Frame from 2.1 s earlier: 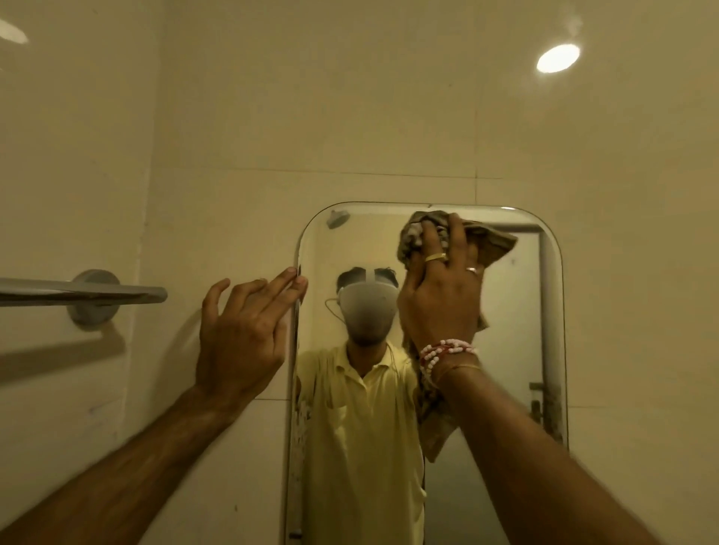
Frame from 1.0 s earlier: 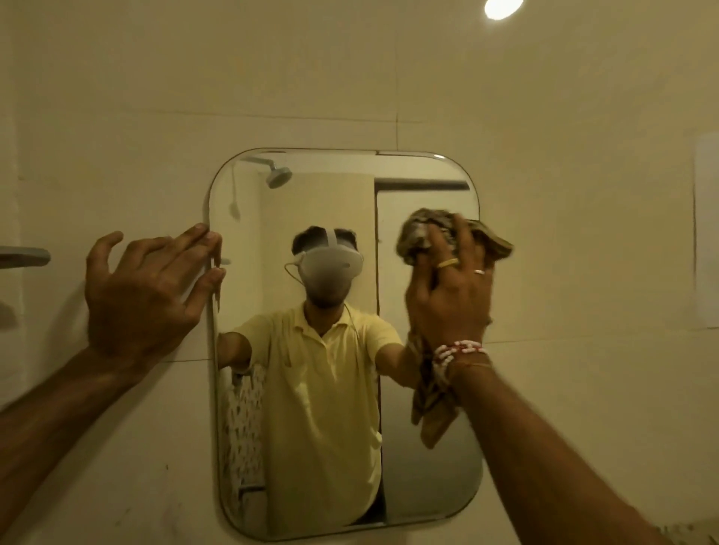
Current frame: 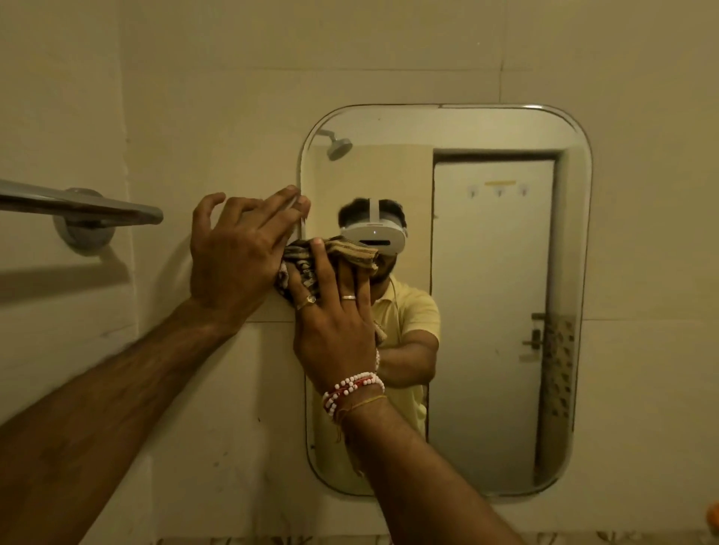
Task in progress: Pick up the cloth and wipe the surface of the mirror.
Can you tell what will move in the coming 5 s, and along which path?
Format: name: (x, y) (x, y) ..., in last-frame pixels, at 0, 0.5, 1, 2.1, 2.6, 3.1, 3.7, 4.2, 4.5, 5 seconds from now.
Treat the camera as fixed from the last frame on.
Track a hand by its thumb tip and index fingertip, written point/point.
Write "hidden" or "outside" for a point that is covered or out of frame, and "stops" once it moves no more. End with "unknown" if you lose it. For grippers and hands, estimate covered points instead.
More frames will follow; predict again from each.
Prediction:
striped checkered cloth: (324, 264) (439, 272) (547, 264) (380, 332) (574, 331) (413, 329) (379, 374) (552, 369) (470, 371) (338, 388)
left hand: (282, 223)/(288, 190) (302, 236)/(287, 190) (309, 234)/(294, 195) (348, 294)/(317, 241) (319, 347)/(303, 298) (272, 353)/(303, 308) (285, 356)/(300, 309) (290, 359)/(299, 315) (281, 387)/(300, 343) (269, 415)/(286, 384)
right hand: (305, 304)/(294, 259) (431, 304)/(423, 263) (515, 283)/(526, 250) (380, 366)/(366, 324) (548, 349)/(555, 317) (377, 359)/(382, 318) (375, 402)/(364, 365) (534, 386)/(535, 356) (438, 391)/(447, 358) (319, 422)/(320, 379)

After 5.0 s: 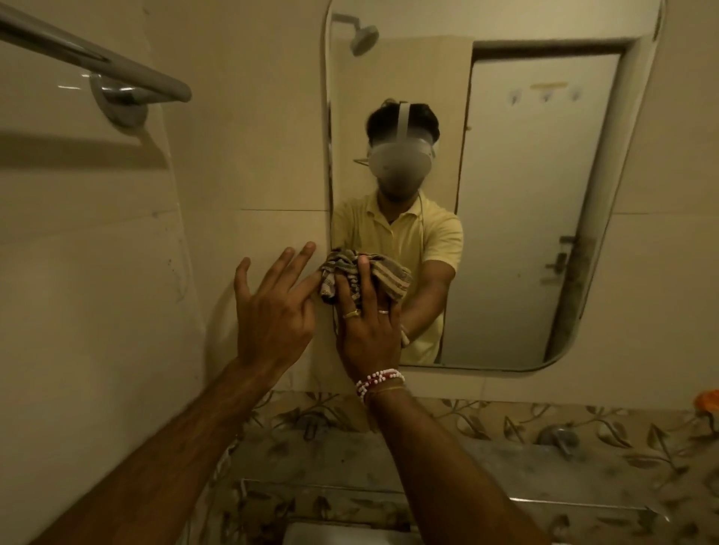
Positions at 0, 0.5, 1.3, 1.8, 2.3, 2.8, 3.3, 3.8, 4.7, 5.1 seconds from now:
striped checkered cloth: (362, 275) (471, 296) (427, 280) (369, 320) (536, 309) (596, 128) outside (378, 9) (359, 291) (487, 296)
left hand: (302, 294)/(315, 270) (309, 307)/(323, 274) (301, 316)/(324, 277) (303, 319)/(316, 280) (312, 325)/(318, 288) (317, 323)/(315, 289) (321, 321)/(318, 289) (323, 322)/(322, 288) (314, 330)/(322, 292) (356, 329)/(357, 282)
right hand: (345, 305)/(345, 265) (465, 321)/(468, 283) (385, 307)/(399, 270) (379, 348)/(356, 316) (510, 335)/(532, 293) (564, 154)/(596, 109) outside (365, 60)/(356, 3) (369, 323)/(350, 291) (479, 330)/(470, 289)

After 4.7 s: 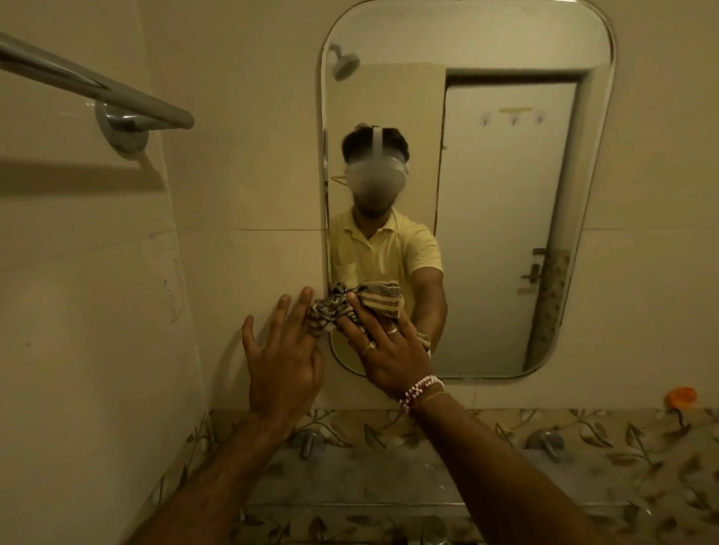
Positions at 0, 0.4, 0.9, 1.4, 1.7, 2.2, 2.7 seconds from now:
striped checkered cloth: (354, 306) (474, 307) (572, 290) outside outside outside outside
left hand: (310, 345)/(317, 308) (353, 343)/(352, 297) (534, 338)/(541, 289) outside outside outside outside
right hand: (364, 337)/(346, 306) (468, 340)/(458, 301) (596, 307)/(584, 271) outside outside outside outside

